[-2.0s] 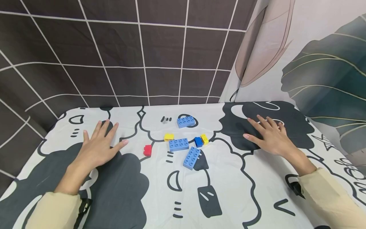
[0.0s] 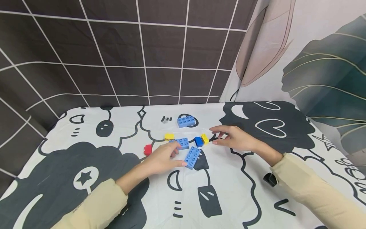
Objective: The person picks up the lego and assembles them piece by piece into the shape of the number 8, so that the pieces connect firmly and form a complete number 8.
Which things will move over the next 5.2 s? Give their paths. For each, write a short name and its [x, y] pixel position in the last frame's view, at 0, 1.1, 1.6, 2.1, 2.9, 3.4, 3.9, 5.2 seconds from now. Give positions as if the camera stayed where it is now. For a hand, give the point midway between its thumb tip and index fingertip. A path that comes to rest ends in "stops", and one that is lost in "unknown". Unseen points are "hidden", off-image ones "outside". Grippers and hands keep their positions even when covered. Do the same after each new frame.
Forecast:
small yellow lego brick: [205, 139] [205, 139] [205, 138] [205, 139] [206, 140] [202, 149] [198, 153] [198, 154]
left hand: [186, 157] [192, 162] [188, 162] [186, 161] unknown
right hand: [215, 137] [207, 140] [207, 140] [207, 141] [208, 142] [204, 150] [200, 155] [200, 156]

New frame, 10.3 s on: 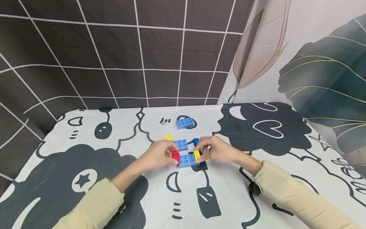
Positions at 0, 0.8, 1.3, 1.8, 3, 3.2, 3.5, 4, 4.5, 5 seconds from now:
light blue 2x4 lego brick: [180, 145] [180, 145] [180, 145] [180, 145] [180, 145] [180, 145] [180, 145] [178, 145] [179, 140] [188, 147]
left hand: [180, 158] [184, 158] [185, 158] [185, 159] [182, 151] [174, 143] [169, 139] [175, 146] [176, 143] [183, 150]

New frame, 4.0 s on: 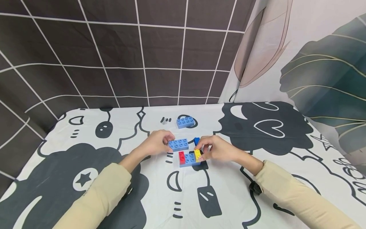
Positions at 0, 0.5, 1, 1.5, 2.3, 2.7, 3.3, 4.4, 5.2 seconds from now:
light blue 2x4 lego brick: [178, 145] [180, 140] [188, 147] [190, 150] stops
left hand: [175, 146] [177, 142] [184, 150] [186, 153] stops
right hand: [200, 157] [200, 157] [200, 154] [199, 152] [199, 152] [199, 152] [200, 153] [201, 153] [203, 141]

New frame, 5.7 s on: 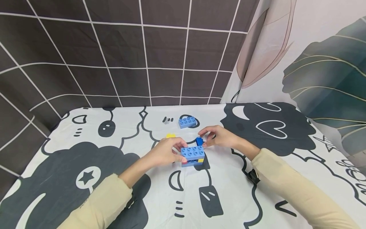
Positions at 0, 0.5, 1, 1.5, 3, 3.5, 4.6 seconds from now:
right hand: [203, 141] [203, 143] [207, 144] [209, 143] [201, 149] stops

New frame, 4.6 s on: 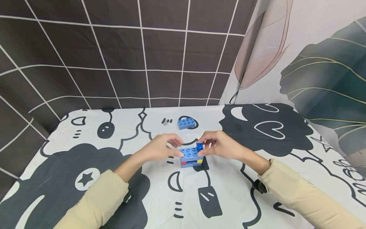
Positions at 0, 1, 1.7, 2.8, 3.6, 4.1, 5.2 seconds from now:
small yellow lego brick: hidden [172, 141] [173, 143] [176, 144] [181, 148] stops
left hand: [185, 150] [169, 140] [174, 143] [181, 146] [187, 151] stops

